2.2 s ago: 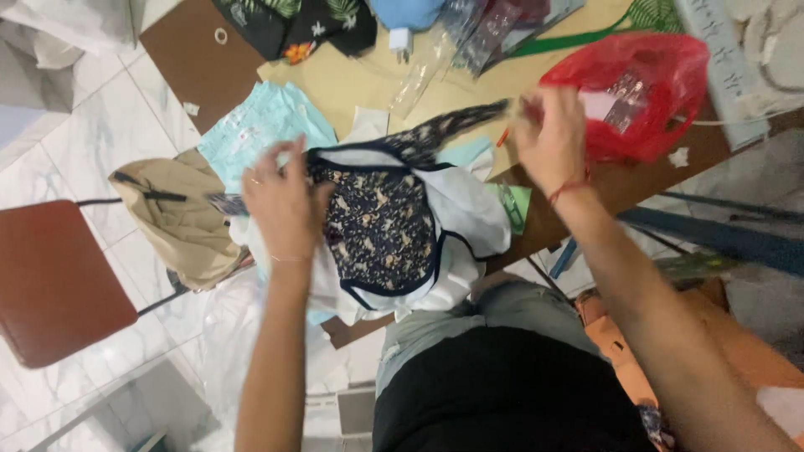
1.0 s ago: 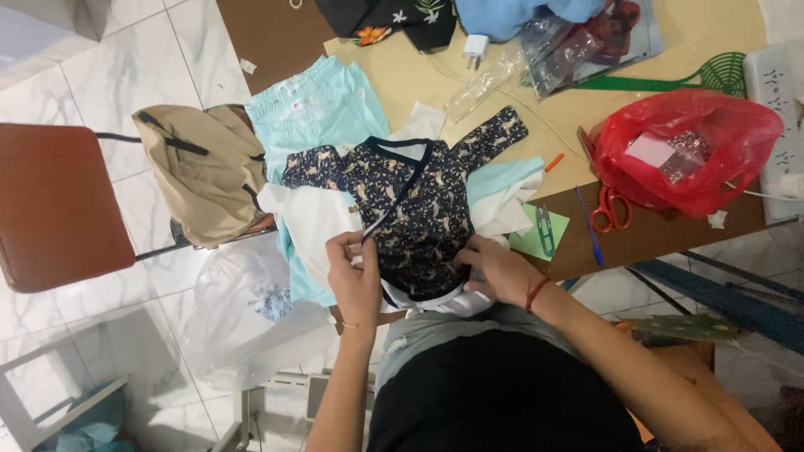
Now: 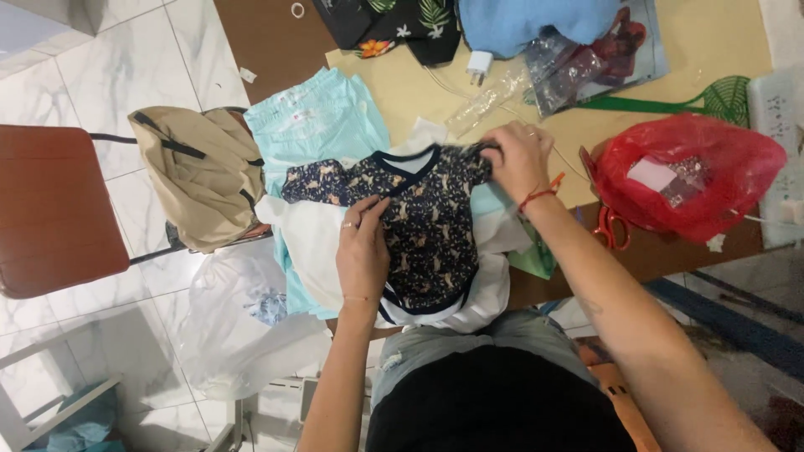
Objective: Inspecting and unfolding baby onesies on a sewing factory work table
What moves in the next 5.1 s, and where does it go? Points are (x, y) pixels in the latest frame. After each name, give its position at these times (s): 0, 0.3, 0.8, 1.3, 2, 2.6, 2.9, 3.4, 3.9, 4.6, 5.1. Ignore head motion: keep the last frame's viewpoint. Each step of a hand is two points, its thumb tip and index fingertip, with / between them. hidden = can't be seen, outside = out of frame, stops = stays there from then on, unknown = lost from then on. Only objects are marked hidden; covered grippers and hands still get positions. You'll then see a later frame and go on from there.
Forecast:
navy animal-print baby onesie: (421, 223) (416, 225) (409, 220) (412, 219) (415, 228) (684, 374) outside outside outside outside outside
left hand: (374, 221)/(387, 204) (385, 257)/(364, 257) (349, 229)/(351, 222) (370, 222)/(360, 221) (382, 239)/(371, 228) (687, 441)/(682, 429) outside outside outside outside outside
right hand: (483, 151)/(485, 140) (442, 161)/(441, 149) (377, 218)/(372, 223) (378, 219)/(358, 204) (375, 225)/(378, 214) outside/(726, 424) outside outside outside outside outside

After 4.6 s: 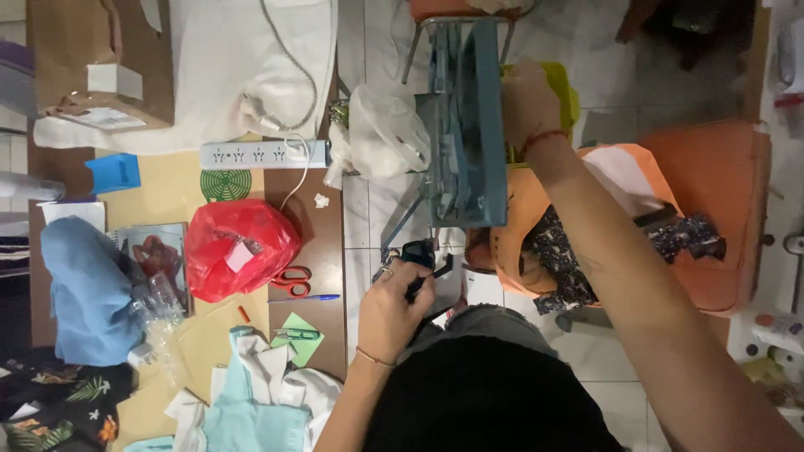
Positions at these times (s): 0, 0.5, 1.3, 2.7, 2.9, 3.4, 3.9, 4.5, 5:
navy animal-print baby onesie: (421, 266) (413, 265) (420, 260) (416, 264) (415, 264) (421, 248) stops
left hand: (429, 284)/(426, 278) (418, 279)/(421, 276) (427, 272)/(426, 268) (429, 273)/(428, 269) (428, 273)/(426, 268) (430, 251)/(427, 245) (430, 250)/(429, 244) (436, 253)/(436, 246) (428, 229)/(426, 229)
right hand: (508, 80)/(507, 108) (494, 102)/(510, 122) (480, 178)/(484, 166) (531, 129)/(525, 121) (535, 128)/(530, 122) (457, 193)/(456, 193) (441, 214)/(446, 215) (452, 235)/(444, 232) (429, 208)/(434, 200)

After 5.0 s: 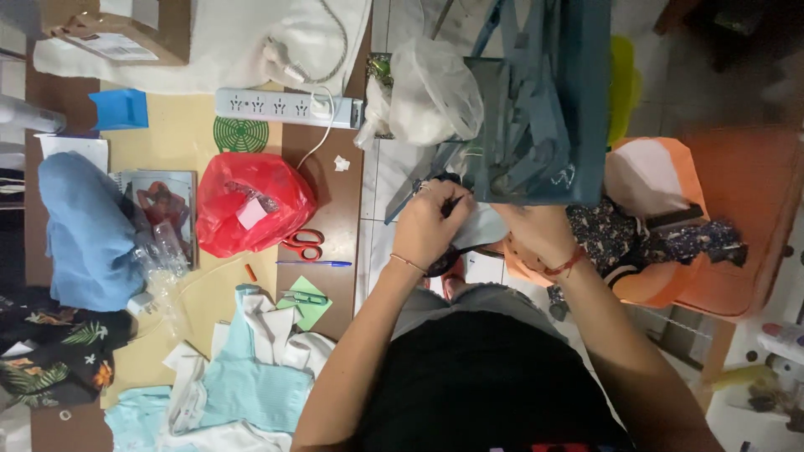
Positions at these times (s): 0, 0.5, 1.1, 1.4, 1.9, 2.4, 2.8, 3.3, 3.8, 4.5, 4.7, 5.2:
navy animal-print baby onesie: (467, 226) (463, 222) (451, 213) (461, 220) (451, 236) (458, 290) (489, 316) (477, 290) (490, 310) (462, 328) (398, 377) outside
left hand: (471, 202)/(468, 202) (468, 197)/(463, 199) (460, 197)/(458, 199) (461, 198)/(460, 199) (438, 217)/(446, 196) (447, 282)/(443, 238) (468, 307)/(473, 263) (478, 302)/(464, 278) (517, 338)/(486, 305) (468, 370)/(457, 357) (425, 427)/(405, 411) outside
right hand: (483, 179)/(486, 171) (484, 171)/(487, 169) (476, 177)/(479, 173) (478, 186)/(482, 180) (480, 250)/(476, 217) (485, 282)/(463, 292) (485, 301)/(478, 294) (484, 298)/(490, 292) (487, 309)/(491, 292) (481, 305)/(476, 309) (403, 364)/(399, 369) outside

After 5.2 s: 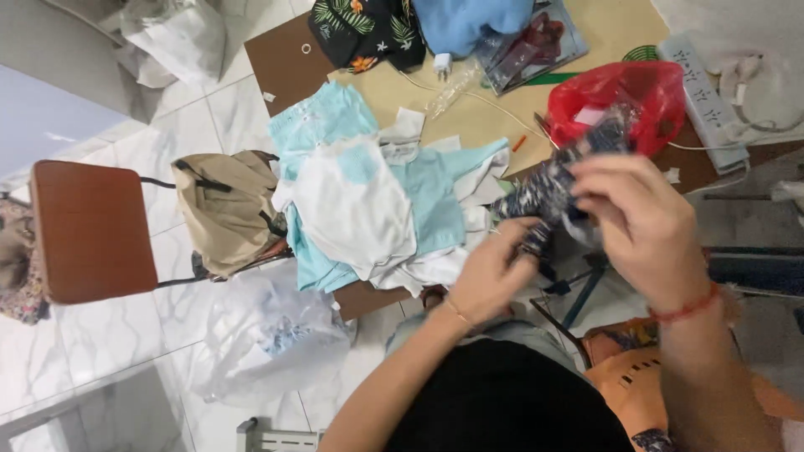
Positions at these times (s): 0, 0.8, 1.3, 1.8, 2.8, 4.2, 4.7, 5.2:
navy animal-print baby onesie: (559, 188) (374, 181) (382, 183) (372, 168) (371, 171) stops
left hand: (529, 259)/(540, 227) (400, 253)/(401, 256) (410, 253)/(408, 275) (350, 209)/(361, 208) (400, 236)/(402, 233) (399, 233)/(392, 233) (406, 237)/(406, 259) (411, 230)/(400, 249)
right hand: (584, 191)/(574, 187) (437, 204)/(445, 200) (445, 223)/(459, 218) (433, 178)/(436, 165) (433, 227)/(426, 223) (420, 221)/(420, 218) stops

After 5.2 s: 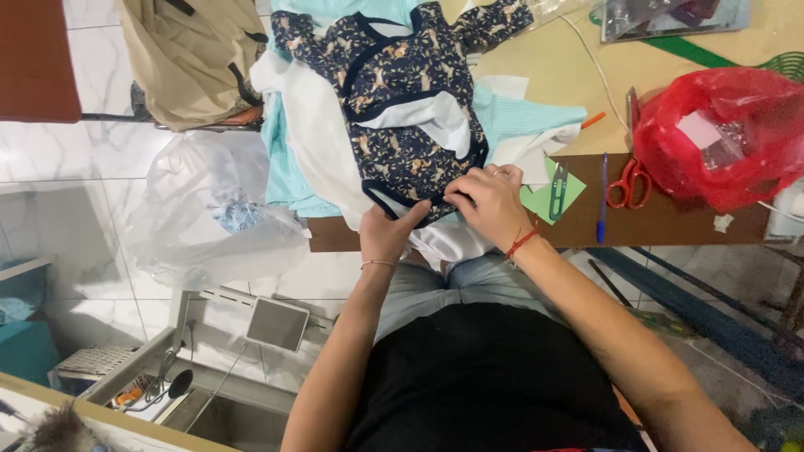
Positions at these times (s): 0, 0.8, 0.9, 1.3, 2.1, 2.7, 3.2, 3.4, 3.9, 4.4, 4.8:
short orange marking pencil: (592, 121) (601, 126) (602, 126) (445, 207) (443, 207) (469, 190) (451, 217) (454, 208) (476, 204) (477, 193) (465, 197)
left hand: (431, 206)/(409, 218) (419, 206)/(387, 229) (420, 207)/(389, 229) (426, 211)/(406, 219) (425, 212)/(408, 220) (422, 209)/(407, 213) (423, 208)/(410, 211) (424, 206)/(413, 208) (430, 205)/(407, 228) (429, 206)/(420, 204) (431, 206)/(429, 204)
right hand: (445, 196)/(449, 193) (595, 131)/(597, 130) (600, 131)/(603, 126) (434, 211)/(434, 203) (433, 208)/(431, 205) (474, 190)/(459, 182) (432, 219)/(438, 214) (435, 208)/(440, 204) (451, 211)/(456, 202) (462, 201)/(463, 181) (454, 200)/(454, 195)

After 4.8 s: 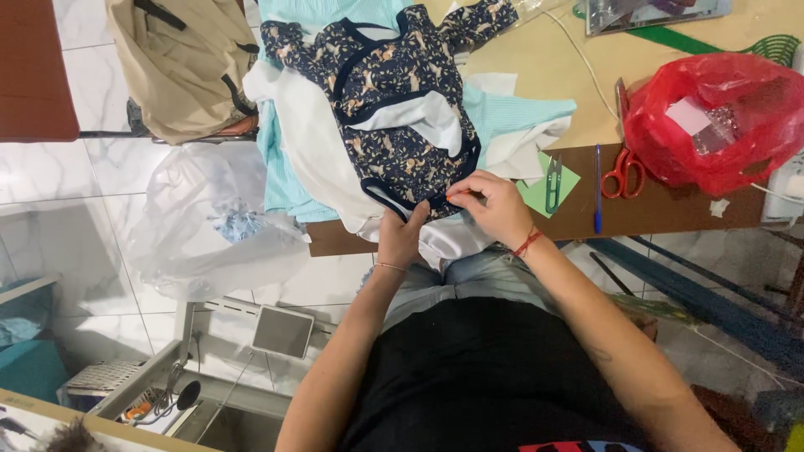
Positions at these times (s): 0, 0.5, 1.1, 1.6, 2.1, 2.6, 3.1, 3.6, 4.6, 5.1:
navy animal-print baby onesie: (404, 116) (405, 115) (406, 116) (403, 116) (405, 115) (613, 424) outside outside outside outside
short orange marking pencil: (460, 193) (460, 195) (457, 196) (512, 179) (563, 163) (597, 141) stops
left hand: (426, 205)/(425, 202) (426, 202)/(426, 197) (428, 204)/(427, 197) (420, 206)/(417, 203) (414, 178)/(419, 187) (611, 409)/(632, 348) outside outside/(799, 449) (787, 424)/(755, 426) outside
right hand: (448, 197)/(447, 192) (445, 196)/(445, 194) (447, 196)/(448, 194) (525, 155)/(528, 151) (566, 170)/(572, 157) (786, 345)/(773, 335) outside outside outside outside

